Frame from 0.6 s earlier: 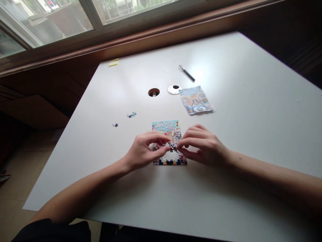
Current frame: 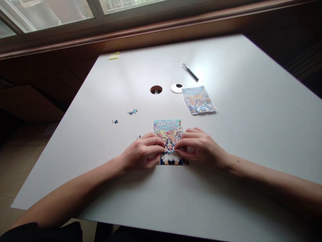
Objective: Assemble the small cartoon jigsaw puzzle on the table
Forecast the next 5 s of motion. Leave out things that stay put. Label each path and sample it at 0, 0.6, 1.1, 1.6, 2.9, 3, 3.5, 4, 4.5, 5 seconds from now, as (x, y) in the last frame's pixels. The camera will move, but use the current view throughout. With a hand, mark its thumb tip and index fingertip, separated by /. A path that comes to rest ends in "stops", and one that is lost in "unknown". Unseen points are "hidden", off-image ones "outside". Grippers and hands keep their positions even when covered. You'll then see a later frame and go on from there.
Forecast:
dark blue puzzle piece: (139, 137) (139, 137) (139, 137) (139, 137) hidden hidden (139, 136) (166, 148) (174, 154) (173, 153)
left hand: (160, 154)/(167, 154) (158, 157)/(170, 156) (160, 159)/(171, 155) (161, 162)/(168, 156) (141, 139)/(142, 144) (140, 139)/(140, 144) (140, 139)/(142, 140) (164, 149)/(166, 147) (175, 156)/(173, 143) (165, 156)/(171, 157)
right hand: (177, 148)/(179, 151) (177, 149)/(178, 153) (177, 150)/(177, 152) (179, 155)/(175, 154) (183, 143)/(179, 138) (183, 143)/(179, 138) (181, 155)/(170, 148) (182, 149)/(181, 148) (180, 154)/(178, 152) (181, 152)/(181, 150)

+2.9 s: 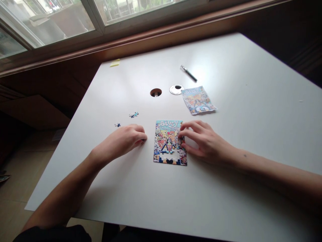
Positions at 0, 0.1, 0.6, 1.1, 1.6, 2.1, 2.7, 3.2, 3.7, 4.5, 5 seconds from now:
dark blue puzzle piece: hidden hidden (141, 138) (167, 148) (176, 153) (175, 153) (176, 153) (175, 151) (175, 150) (172, 152) (172, 152)
left hand: (143, 141)/(144, 145) (142, 141)/(142, 145) (142, 141)/(144, 141) (164, 149)/(167, 147) (175, 156)/(173, 143) (166, 156)/(173, 156) (165, 160)/(176, 157) (166, 161)/(175, 157) (169, 166)/(173, 158) (158, 151)/(162, 147) (118, 126)/(119, 126)
right hand: (184, 143)/(180, 138) (184, 143)/(180, 139) (182, 154)/(172, 148) (183, 148)/(181, 147) (181, 153)/(179, 151) (182, 152)/(182, 150) (181, 152)/(180, 150) (185, 148)/(180, 149) (186, 153)/(179, 154) (187, 152)/(175, 153) (188, 151)/(177, 153)

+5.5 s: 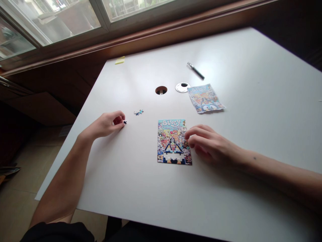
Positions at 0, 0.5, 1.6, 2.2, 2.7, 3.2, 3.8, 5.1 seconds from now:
navy and white puzzle piece: (124, 122) (158, 140) (166, 145) (166, 141) (163, 152) stops
left hand: (125, 125)/(126, 123) (156, 143)/(159, 139) (165, 144)/(160, 143) (164, 144)/(164, 138) (158, 155)/(165, 152) (159, 157)/(165, 155) (159, 161)/(167, 160) (137, 116)/(139, 109)
right hand: (198, 145)/(192, 149) (197, 145)/(192, 149) (172, 144)/(171, 144) (176, 142)/(174, 143) (175, 154)/(177, 158) (171, 154)/(175, 159) (171, 154)/(175, 159) (183, 160)/(177, 162)

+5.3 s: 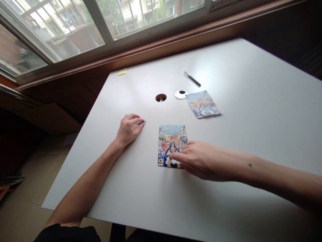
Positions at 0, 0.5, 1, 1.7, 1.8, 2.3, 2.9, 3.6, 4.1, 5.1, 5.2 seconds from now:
light blue puzzle piece: (143, 122) (146, 130) (148, 134) (166, 147) (168, 148) (171, 150) (173, 154) (172, 157) stops
white puzzle piece with dark blue marking: (139, 123) (139, 123) (139, 123) (139, 123) (139, 123) (139, 123) (139, 123) (139, 123) (139, 123) (150, 129) (162, 138)
left hand: (143, 124)/(145, 122) (144, 131)/(148, 127) (147, 135)/(149, 135) (165, 146)/(164, 143) (169, 147)/(167, 144) (170, 149)/(169, 146) (168, 166)/(175, 158) (167, 167)/(172, 166) (172, 175)/(173, 167) (150, 131)/(150, 129) (159, 140)/(160, 138)
right hand: (185, 162)/(182, 165) (185, 143)/(186, 145) (183, 145)/(186, 145) (175, 150)/(172, 149) (174, 149)/(172, 150) (178, 148)/(177, 152) (178, 159)/(182, 162) (176, 158)/(182, 162) (185, 162)/(189, 169) (184, 143)/(179, 144) (186, 143)/(180, 144)

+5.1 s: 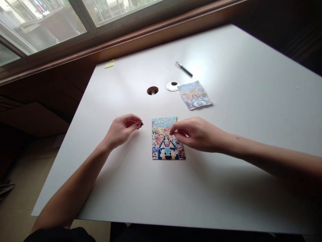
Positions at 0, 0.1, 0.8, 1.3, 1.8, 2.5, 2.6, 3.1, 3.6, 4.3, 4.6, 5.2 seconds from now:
white puzzle piece with dark blue marking: (141, 124) (154, 133) (178, 148) (179, 149) (178, 150) (173, 151) stops
left hand: (142, 126)/(142, 124) (152, 135)/(153, 132) (172, 156)/(180, 154) (172, 156)/(181, 154) (170, 159)/(179, 153) (149, 137)/(158, 140) (150, 138)/(158, 141) (152, 142)/(161, 144) (161, 159)/(173, 154) (161, 152)/(169, 147) (160, 150)/(168, 147) (166, 154)/(171, 153)
right hand: (177, 135)/(173, 137) (179, 135)/(174, 137) (180, 146)/(185, 148) (181, 147)/(182, 148) (180, 147)/(184, 147) (182, 145)/(183, 146) (181, 145)/(182, 146) (182, 144)/(184, 147) (186, 142)/(186, 149) (190, 148)/(184, 158) (183, 148)/(183, 152) (179, 150)/(183, 156)

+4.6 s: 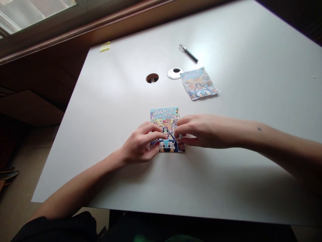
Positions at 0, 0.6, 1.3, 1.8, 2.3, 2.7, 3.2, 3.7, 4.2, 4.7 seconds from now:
left hand: (158, 143)/(167, 140) (164, 147)/(170, 146) (164, 150)/(168, 150) (164, 149)/(169, 149) (172, 149)/(174, 145) stops
right hand: (183, 141)/(182, 145) (178, 143)/(182, 149) (179, 142)/(177, 148) (181, 140)/(182, 142) (183, 142)/(191, 141) (183, 141)/(190, 141) (190, 140)/(196, 137) (191, 146)/(199, 141) (184, 142)/(190, 134) (180, 143)/(185, 138)

